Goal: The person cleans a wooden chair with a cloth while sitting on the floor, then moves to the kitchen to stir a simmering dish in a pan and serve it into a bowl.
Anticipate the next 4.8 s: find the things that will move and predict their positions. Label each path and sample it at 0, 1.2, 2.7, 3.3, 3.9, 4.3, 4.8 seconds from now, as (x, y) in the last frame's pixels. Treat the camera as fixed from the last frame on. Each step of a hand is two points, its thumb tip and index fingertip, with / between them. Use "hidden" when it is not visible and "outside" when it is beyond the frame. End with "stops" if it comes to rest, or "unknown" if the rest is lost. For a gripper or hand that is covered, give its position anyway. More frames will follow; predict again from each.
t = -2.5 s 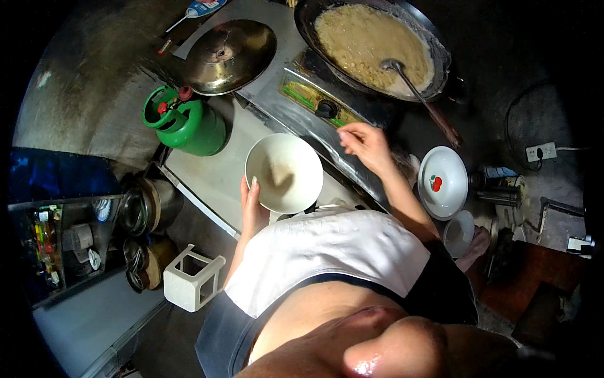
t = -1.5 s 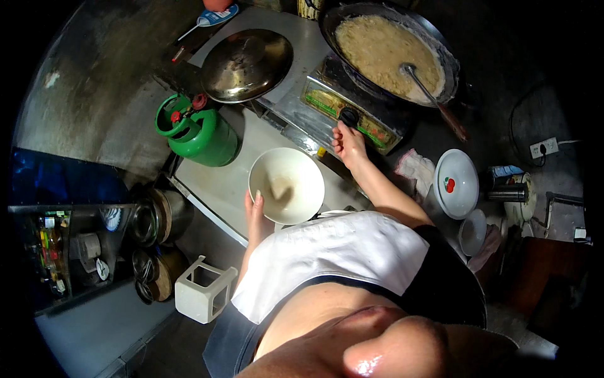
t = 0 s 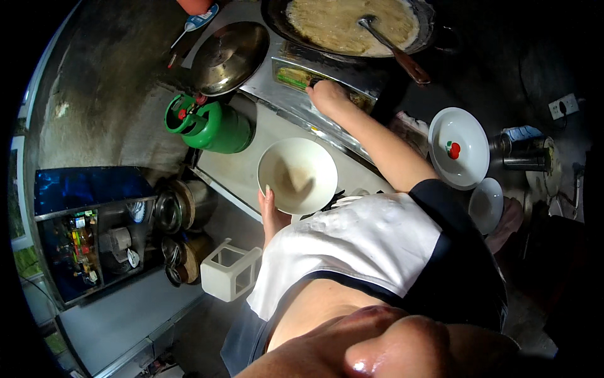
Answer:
large white ceramic bowl: (297, 176) (386, 150) (399, 132) (399, 132) (399, 132) (399, 132) (405, 133)
left hand: (268, 191)/(268, 178) (363, 147)/(362, 140) (191, 110)/(187, 116) (197, 114)/(191, 116) (192, 117)/(183, 114) (219, 132)/(214, 128) (293, 153)/(298, 148)
right hand: (304, 90)/(317, 99) (413, 128)/(413, 121) (322, 132)/(337, 123) (323, 139)/(337, 132) (314, 134)/(325, 131) (305, 123)/(310, 135) (398, 156)/(395, 152)

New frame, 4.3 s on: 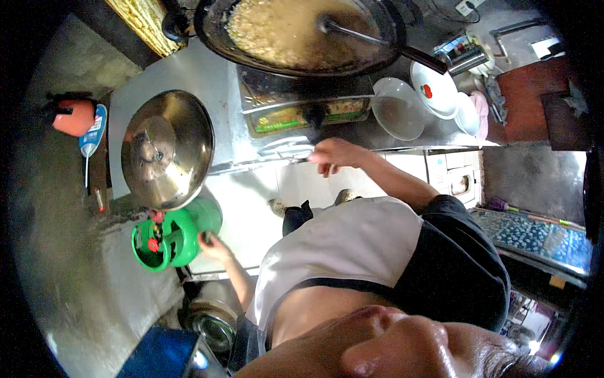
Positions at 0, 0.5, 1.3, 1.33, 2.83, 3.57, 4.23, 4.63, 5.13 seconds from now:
large white ceramic bowl: (398, 109) (402, 109) (366, 173) (360, 174) (357, 153) (371, 151) (383, 126) (381, 99) (386, 104)
metal ladle with wooden handle: (380, 43) (380, 43) (380, 43) (380, 43) (407, 24) (382, 8) (379, 1) (407, 1) (438, 59)
left hand: (209, 230)/(199, 230) (328, 193)/(322, 186) (324, 207)/(312, 181) (319, 209)/(306, 182) (329, 198)/(297, 179) (334, 197)/(305, 171) (343, 171)/(303, 141) (343, 134)/(302, 115) (349, 146)/(300, 122)
right hand: (314, 159)/(320, 165) (397, 130)/(389, 128) (427, 84)/(429, 59) (424, 79)/(424, 54) (453, 40)/(442, 27) (417, 8)/(407, 4) outside outside (519, 75)/(497, 53)

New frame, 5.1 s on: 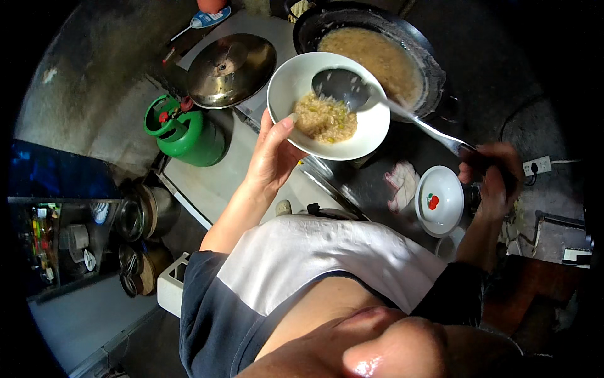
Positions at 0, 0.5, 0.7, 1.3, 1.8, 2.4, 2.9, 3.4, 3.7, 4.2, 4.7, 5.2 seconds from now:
large white ceramic bowl: (328, 106) (307, 109) (293, 113) (281, 75) (356, 40) (334, 22) (299, 49) (272, 106) (288, 126) (310, 123) (320, 112) (316, 114)
metal ladle with wooden handle: (415, 120) (370, 148) (357, 161) (367, 125) (420, 94) (451, 114) (442, 103) (430, 81) (412, 72) (420, 77) (414, 101) (440, 88)
left hand: (289, 118)/(288, 98) (272, 131)/(268, 105) (259, 141)/(253, 114) (253, 93)/(243, 71) (344, 39)/(337, 9) (306, 24)/(296, 3) (257, 68)/(260, 54) (234, 129)/(241, 115) (248, 145)/(257, 132) (270, 132)/(281, 122) (278, 116)/(282, 108) (274, 121)/(283, 113)
right hand: (492, 167)/(482, 144) (434, 222)/(440, 194) (431, 246)/(431, 215) (432, 197)/(432, 168) (439, 140)/(442, 124) (469, 162)/(472, 148) (482, 150)/(477, 135) (442, 79)/(439, 78) (449, 75)/(438, 78) (477, 90)/(462, 89) (497, 113)/(476, 106) (480, 121)/(474, 107)

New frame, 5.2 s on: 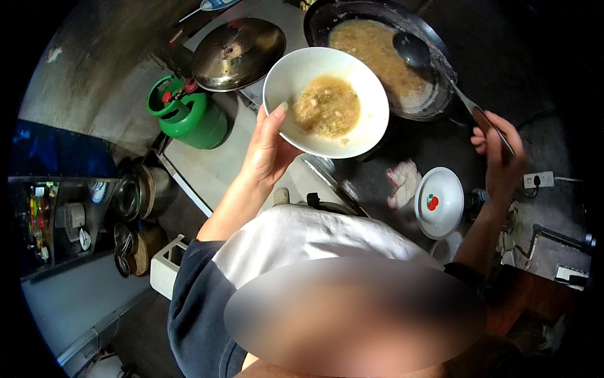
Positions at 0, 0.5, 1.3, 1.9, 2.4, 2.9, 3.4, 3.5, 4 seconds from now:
large white ceramic bowl: (326, 102) (327, 112) (338, 93) stops
metal ladle with wooden handle: (457, 91) (432, 94) (439, 94) (434, 64) (414, 67) (454, 74) (452, 87) (457, 86) (435, 90)
left hand: (281, 104)/(292, 98) (281, 115)/(290, 105) (295, 92)/(303, 88) (292, 97)/(300, 88) (290, 98)/(300, 92) (294, 93)/(303, 87) (289, 94)/(302, 89) stops
right hand: (494, 130)/(490, 115) (471, 102)/(458, 103) (520, 133)/(500, 120) (449, 86)/(447, 76) (462, 82)/(448, 82) (530, 122)/(509, 109) (500, 159)/(498, 140) (493, 134)/(488, 120) (477, 102)/(464, 102)

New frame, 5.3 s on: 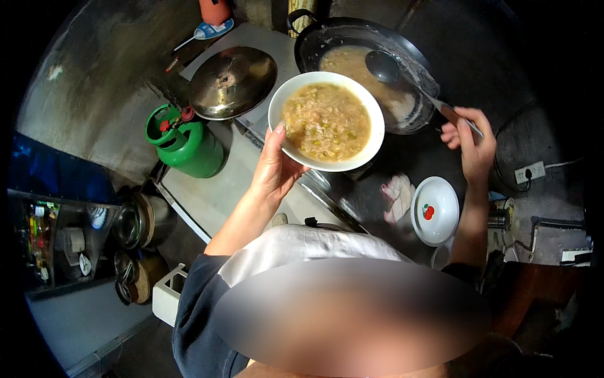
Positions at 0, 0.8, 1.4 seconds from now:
metal ladle with wooden handle: (427, 95) (407, 80) (403, 106)
right hand: (460, 119)/(454, 110) (455, 88)/(442, 91) (487, 124)/(464, 120)

